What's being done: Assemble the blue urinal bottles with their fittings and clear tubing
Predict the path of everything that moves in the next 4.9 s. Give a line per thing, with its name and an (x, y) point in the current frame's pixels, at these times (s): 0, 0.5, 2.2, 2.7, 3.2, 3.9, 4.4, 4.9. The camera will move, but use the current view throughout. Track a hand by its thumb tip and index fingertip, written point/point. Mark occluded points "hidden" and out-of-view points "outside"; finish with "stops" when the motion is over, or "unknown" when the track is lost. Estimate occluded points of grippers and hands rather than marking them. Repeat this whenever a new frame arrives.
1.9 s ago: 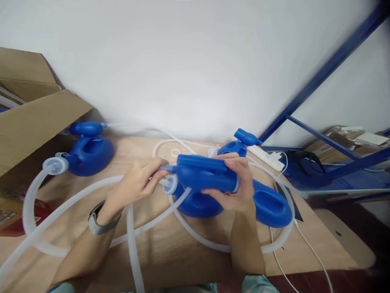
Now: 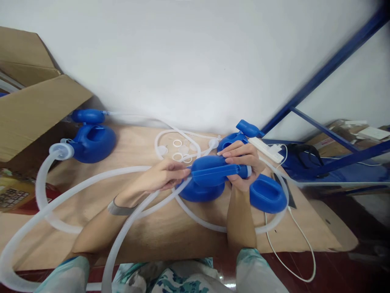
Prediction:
small blue receiver cup with handle: (214, 172) (217, 162) (232, 152) (215, 159) (210, 160) (212, 186) (210, 200) (227, 183)
clear corrugated tube: (55, 203) (54, 204) (44, 223) (30, 234) (28, 236) (12, 246) outside outside
right hand: (225, 172)/(225, 162) (234, 165)/(227, 152) (249, 146)/(245, 145) (228, 152)/(225, 148) (221, 159)/(219, 151) (225, 198)/(225, 184) (229, 222)/(226, 213) (246, 197)/(239, 178)

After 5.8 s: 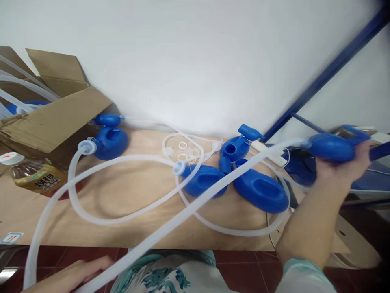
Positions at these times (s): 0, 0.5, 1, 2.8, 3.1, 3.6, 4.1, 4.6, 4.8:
small blue receiver cup with handle: (236, 143) (241, 134) (199, 136) (165, 140) (189, 157) (189, 167) (187, 179) (196, 167) (192, 164)
clear corrugated tube: (64, 153) (66, 132) (49, 90) (76, 200) (94, 189) (97, 191) (99, 190) (101, 188) (98, 193)
translucent plastic cap: hidden hidden hidden (198, 133) (205, 151) (207, 168) (208, 168) (208, 167) (205, 162)

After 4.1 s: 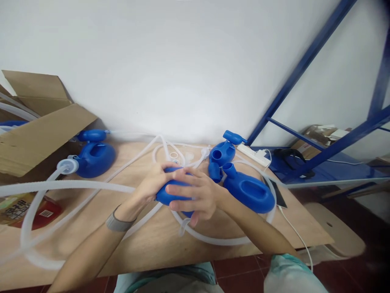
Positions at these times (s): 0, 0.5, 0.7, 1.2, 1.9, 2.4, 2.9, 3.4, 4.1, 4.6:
small blue receiver cup with handle: (172, 189) (182, 176) (179, 173) (182, 174) (183, 174) (185, 175) (186, 175) (182, 176) (179, 173) (213, 171)
clear corrugated tube: (77, 210) (79, 209) (76, 215) (82, 208) (89, 204) (89, 207) (94, 201) (93, 199) (90, 203) (86, 195)
translucent plastic cap: (192, 175) (194, 175) (191, 170) (194, 169) hidden hidden hidden hidden (193, 169) (231, 167)
right hand: (186, 225)/(167, 210) (200, 158)/(188, 150) (192, 171)/(186, 161) (196, 173)/(191, 167) (196, 173)/(187, 165) (196, 171)/(191, 167) (195, 175)/(186, 166) (188, 182)/(186, 159) (196, 182)/(194, 168) (213, 174)/(224, 163)

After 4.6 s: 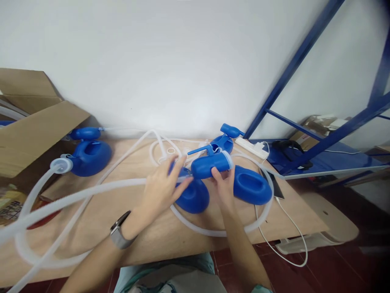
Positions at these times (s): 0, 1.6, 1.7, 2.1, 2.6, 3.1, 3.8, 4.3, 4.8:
small blue receiver cup with handle: (209, 164) (234, 153) (249, 144) (242, 112) (169, 149) (163, 148) (155, 152) (145, 147) (139, 138)
large blue urinal bottle: (193, 195) (206, 170) (212, 162) (202, 142) (162, 172) (156, 171) (156, 176) (146, 167) (129, 160)
clear corrugated tube: (79, 194) (71, 159) (72, 159) (76, 167) (85, 241) (92, 224) (102, 220) (21, 258) outside
translucent plastic cap: (227, 160) (254, 145) (268, 133) (267, 91) hidden hidden hidden hidden hidden
left hand: (190, 176)/(184, 156) (129, 187)/(127, 168) (117, 189)/(112, 169) (111, 214)/(109, 193) (126, 191)/(122, 164) (128, 167)/(132, 157) (146, 179)/(145, 158) (137, 177)/(139, 162) (119, 170)/(122, 152)
right hand: (208, 167)/(220, 157) (226, 172)/(227, 168) (235, 165)/(236, 161) (231, 139)/(234, 134) (177, 164)/(180, 161) (166, 163)/(169, 161) (161, 166)/(164, 164) (150, 158)/(153, 155) (135, 154)/(141, 151)

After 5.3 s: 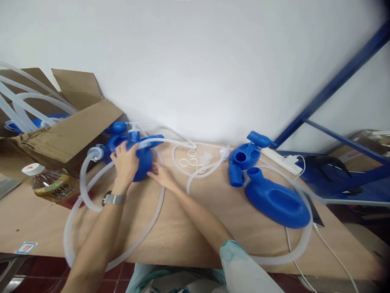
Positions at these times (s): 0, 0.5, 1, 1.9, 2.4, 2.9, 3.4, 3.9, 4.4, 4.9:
clear corrugated tube: (73, 216) (123, 208) stops
large blue urinal bottle: (277, 203) (277, 203) (277, 203) (284, 202) (247, 211) (243, 210) (243, 210) (238, 212) (243, 215) (277, 214)
white plastic ring: (200, 169) (202, 168) (204, 166) (218, 175) (233, 191) (233, 194) (237, 195) (242, 191) (247, 189) (250, 186)
left hand: (134, 152)/(138, 143) (150, 159)/(152, 151) (154, 160)/(154, 151) (211, 180)/(212, 168) (218, 198)/(221, 183) (219, 204)/(220, 186) (219, 204)/(226, 189) (220, 176)/(223, 186) (226, 179)/(228, 184) (204, 166)/(205, 168)
right hand: (147, 172)/(150, 163) (193, 171)/(195, 166) (200, 172)/(199, 168) (252, 179)/(256, 171) (227, 207)/(232, 191) (228, 216)/(226, 190) (227, 217)/(225, 189) (214, 223)/(213, 194) (216, 221)/(218, 196) (254, 207)/(253, 189)

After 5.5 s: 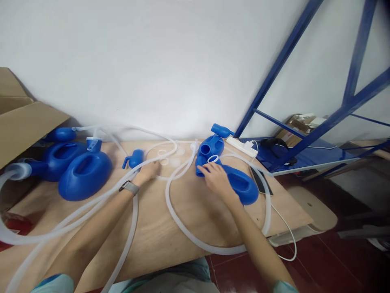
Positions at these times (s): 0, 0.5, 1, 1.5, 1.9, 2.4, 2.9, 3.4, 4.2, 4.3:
small blue receiver cup with handle: (200, 166) (195, 170) (180, 179) (170, 177) (179, 199) (166, 209) (174, 198) (197, 194) (201, 187) (201, 186)
white plastic ring: (162, 169) (169, 175) (179, 175) (154, 169) (161, 189) (160, 192) (160, 194) (186, 190) (191, 180) (192, 179)
left hand: (154, 166)/(158, 162) (170, 175)/(173, 170) (180, 181)/(179, 166) (157, 172)/(157, 160) (161, 205)/(168, 172) (160, 175)/(175, 178) (163, 174)/(172, 179) (166, 166)/(169, 161) (182, 165)/(182, 155) (182, 163)/(182, 156)
right hand: (209, 173)/(201, 165) (199, 175)/(191, 167) (173, 181)/(179, 166) (167, 193)/(175, 161) (181, 212)/(184, 179) (164, 228)/(167, 193) (174, 209)/(177, 186) (197, 200)/(198, 185) (201, 192)/(200, 181) (201, 191)/(200, 180)

